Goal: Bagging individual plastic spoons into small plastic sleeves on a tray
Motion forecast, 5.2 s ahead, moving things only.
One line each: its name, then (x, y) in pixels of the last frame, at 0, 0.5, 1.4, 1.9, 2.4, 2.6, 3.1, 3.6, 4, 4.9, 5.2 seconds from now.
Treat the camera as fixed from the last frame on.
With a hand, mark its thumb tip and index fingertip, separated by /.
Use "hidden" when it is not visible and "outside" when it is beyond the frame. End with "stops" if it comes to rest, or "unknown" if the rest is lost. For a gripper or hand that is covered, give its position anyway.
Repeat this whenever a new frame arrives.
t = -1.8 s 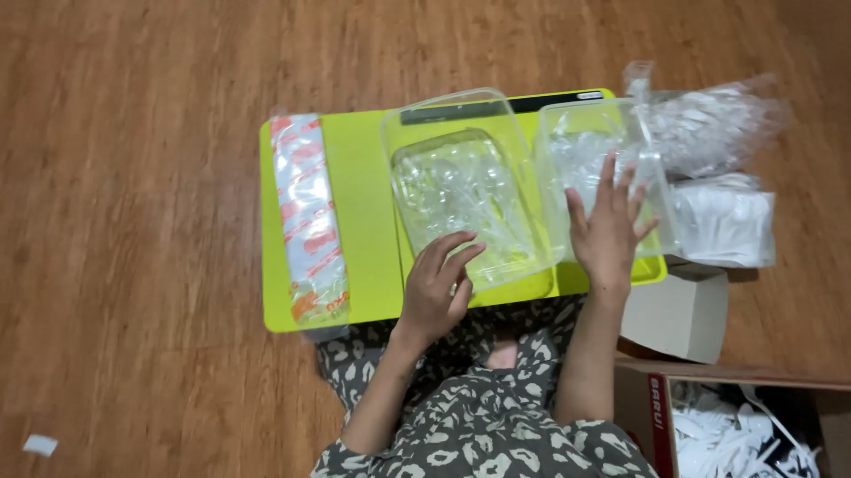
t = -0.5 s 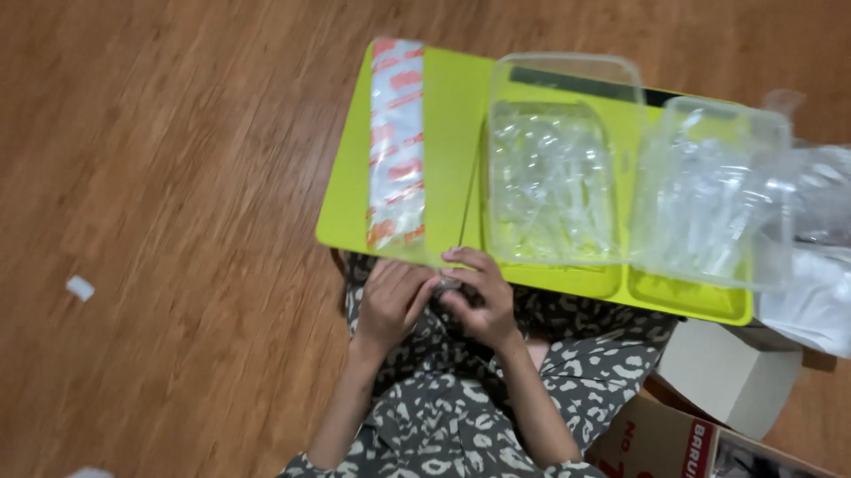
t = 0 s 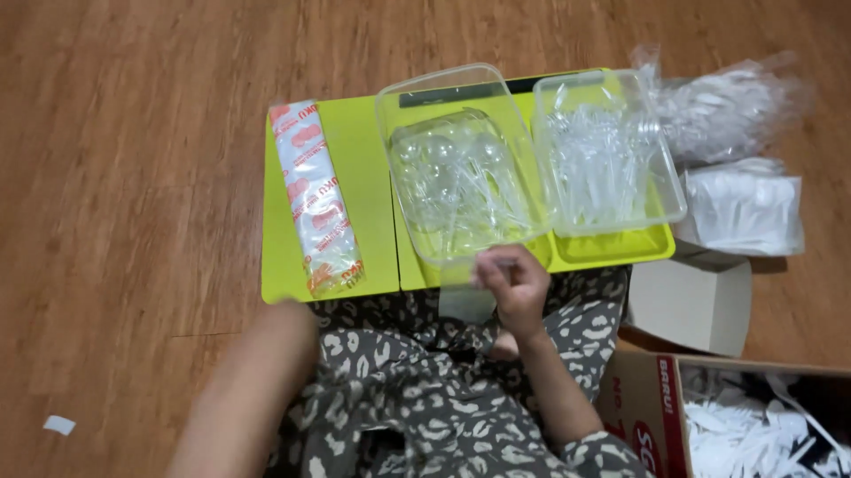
small clear plastic sleeve: (467, 288) (464, 267) (460, 293) (475, 280) (485, 253) (493, 255) (485, 266) (484, 284) (480, 290) (480, 283) (477, 279)
clear plastic fork: hidden hidden hidden hidden hidden (618, 153) (691, 202) (650, 271) (641, 273) (493, 253) (485, 248)
right hand: (477, 262)/(478, 258) (479, 246)/(471, 247) (465, 279)/(487, 228) (477, 288)/(515, 237) (576, 163)/(612, 127) (603, 156)/(626, 122) (704, 197)/(801, 214) (694, 286)/(754, 252) (702, 280)/(758, 253) (519, 240)/(506, 193) (477, 163)/(483, 134)

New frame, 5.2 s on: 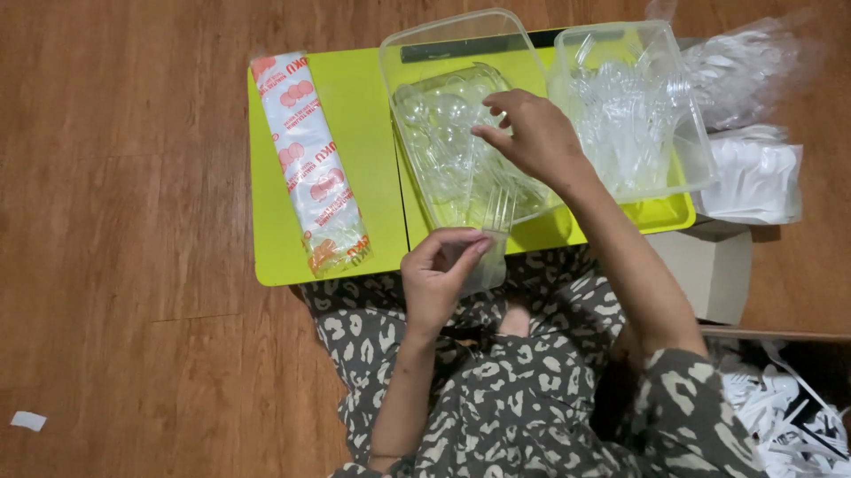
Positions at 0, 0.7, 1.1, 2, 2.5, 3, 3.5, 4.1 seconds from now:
small clear plastic sleeve: (485, 262) (467, 253) (471, 255) (486, 250) (486, 261) (483, 265) (471, 283) (500, 284)
clear plastic fork: (495, 228) (475, 220) (485, 225) (492, 234) hidden hidden hidden hidden
clear plastic spoon: hidden (577, 122) (559, 190) (508, 214) hidden hidden hidden hidden
left hand: (487, 249)/(478, 239) (469, 235)/(462, 226) (479, 241)/(470, 231) (492, 249)/(487, 236) (490, 256)/(489, 240) (484, 264)/(484, 249) (483, 277)/(481, 266) (499, 275)/(504, 262)
right hand: (482, 134)/(489, 102) (629, 89)/(695, 22) (553, 185)/(641, 136) (499, 198)/(513, 152) (500, 239)/(487, 211) (498, 257)/(490, 227) (478, 285)/(480, 255) (504, 289)/(501, 262)

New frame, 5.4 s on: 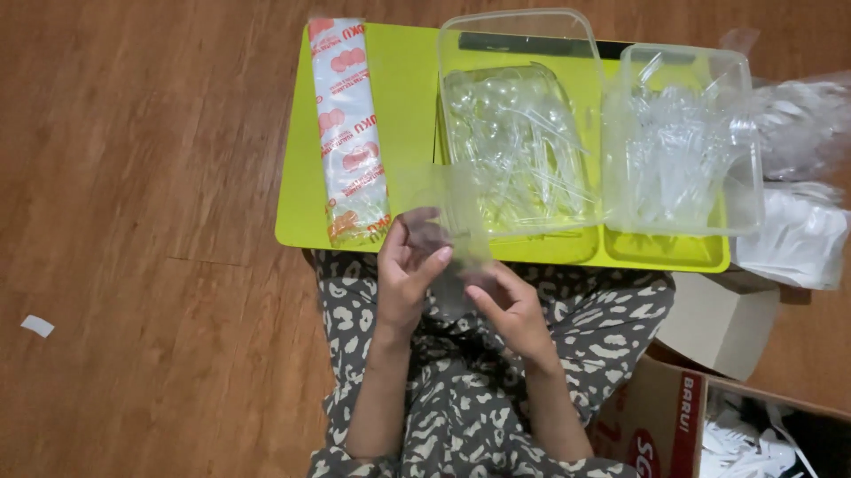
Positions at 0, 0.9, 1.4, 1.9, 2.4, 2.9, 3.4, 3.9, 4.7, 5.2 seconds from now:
small clear plastic sleeve: (443, 232) (406, 137) (423, 143) (431, 150) (435, 153) (436, 147) (437, 155) (418, 138) stops
clear plastic fork: (455, 228) (408, 132) (420, 134) hidden hidden hidden hidden (417, 140) stops
clear plastic spoon: (449, 232) (405, 138) (419, 140) hidden hidden hidden hidden (416, 146) stops
small clear plastic sleeve: hidden hidden hidden hidden hidden hidden hidden hidden (367, 239) (380, 253)
left hand: (448, 250)/(435, 216) (391, 114)/(370, 78) (422, 185)/(426, 166) (448, 197)/(432, 147) (434, 141)/(428, 113) (439, 135)/(438, 110) (449, 115)/(427, 76) (368, 243)/(365, 244) (363, 256)/(367, 248) (416, 285)/(401, 261)
right hand: (462, 289)/(461, 284) (425, 216)/(427, 191) (429, 223)/(431, 206) (426, 238)/(436, 208) (415, 238)/(420, 212) (412, 234)/(419, 205) (410, 236)/(417, 204) (390, 251)/(383, 243) (378, 251)/(374, 231) (407, 273)/(407, 268)

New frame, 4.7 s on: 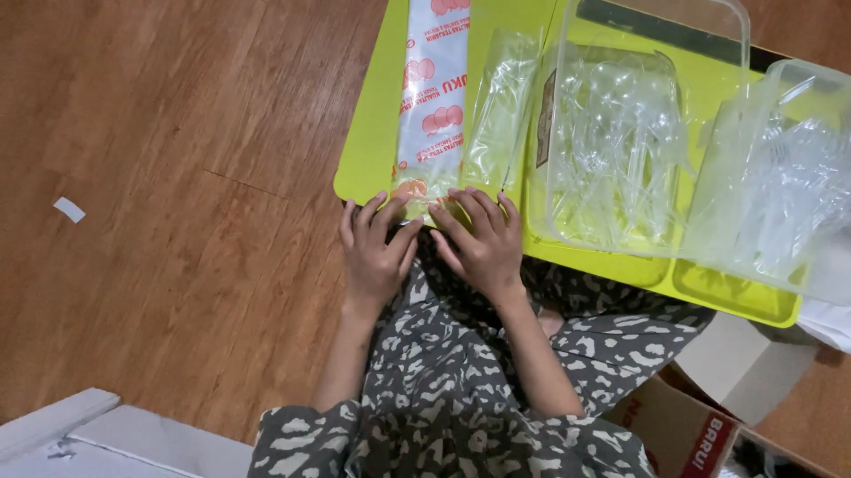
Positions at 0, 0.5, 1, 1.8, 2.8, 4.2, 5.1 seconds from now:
small clear plastic sleeve: (423, 212) (436, 232) (522, 323) (627, 316) (624, 295) (543, 304) (563, 327)
clear plastic fork: hidden hidden hidden outside (833, 379) (675, 358) (656, 361)
left hand: (415, 228)/(421, 221) (466, 274)/(459, 248) (526, 305)/(512, 260) (630, 293)/(627, 279) (650, 310)/(640, 275) (523, 331)/(524, 290) (552, 331)/(561, 324)
right hand: (432, 227)/(433, 206) (458, 258)/(460, 253) (636, 296)/(640, 293) (841, 285)/outside (709, 325)/(733, 335) (634, 348)/(641, 356) (628, 336)/(628, 321)

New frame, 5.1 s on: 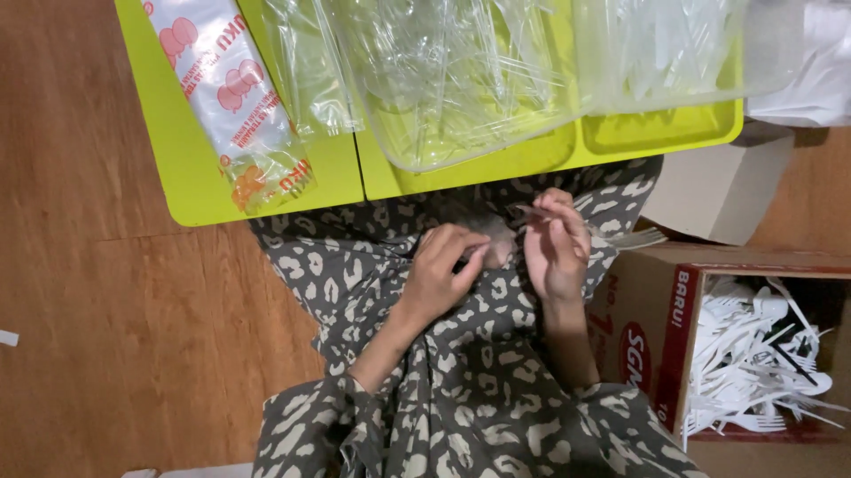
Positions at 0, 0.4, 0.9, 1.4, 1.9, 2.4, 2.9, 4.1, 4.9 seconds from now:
small clear plastic sleeve: (489, 242) (500, 243) (504, 254) (522, 276) (502, 271) (468, 267) (468, 230) (470, 256) (470, 237)
clear plastic fork: (589, 232) (637, 266) (635, 298) (608, 316) (556, 242) (522, 216) (527, 186) (492, 228) (474, 227)
left hand: (482, 250)/(485, 240) (492, 252)/(484, 245) (495, 263)/(488, 259) (508, 271)/(508, 263) (487, 254)/(494, 218) (480, 255)/(468, 212) (450, 214)/(442, 210) (451, 233)/(443, 222) (463, 238)/(481, 216)
right hand: (555, 220)/(547, 206) (594, 267)/(599, 248) (585, 288)/(588, 277) (555, 295)/(557, 286) (523, 256)/(539, 207) (491, 231)/(550, 140) (489, 201)/(554, 115) (464, 251)/(538, 140) (481, 249)/(522, 156)

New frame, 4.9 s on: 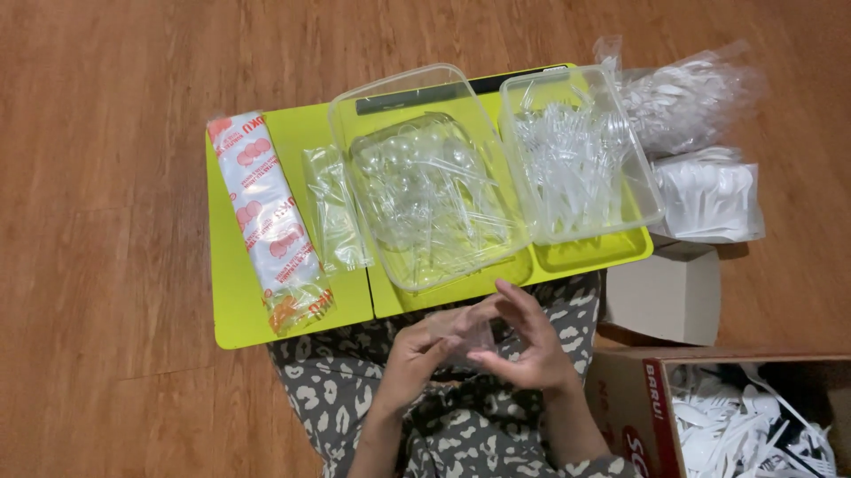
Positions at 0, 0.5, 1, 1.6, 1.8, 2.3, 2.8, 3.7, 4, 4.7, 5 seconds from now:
small clear plastic sleeve: (465, 343) (446, 329) (443, 325) (440, 300) (428, 308) (454, 318) (467, 321) (494, 360) (502, 352) (470, 308) (468, 317)
clear plastic fork: (468, 335) (441, 320) (439, 320) (435, 298) (424, 308) (450, 316) (462, 315) (491, 360) (498, 352) (469, 307) (468, 316)
clear plastic spoon: hidden hidden (467, 200) (475, 271) (471, 308) (490, 339) (493, 340) (503, 350) (516, 345) (605, 296) (574, 311)
left hand: (460, 344)/(473, 326) (434, 319)/(448, 302) (441, 327)/(450, 318) (440, 306)/(450, 309) (433, 313)/(428, 293) (456, 328)/(456, 304) (467, 331)/(467, 323) (489, 380)/(492, 372) (492, 374)/(495, 360) (470, 321)/(470, 295) (465, 322)/(472, 291)
right hand: (475, 353)/(497, 279) (470, 211)/(463, 167) (476, 207)/(476, 195) (495, 299)/(490, 290) (503, 340)/(505, 327) unknown

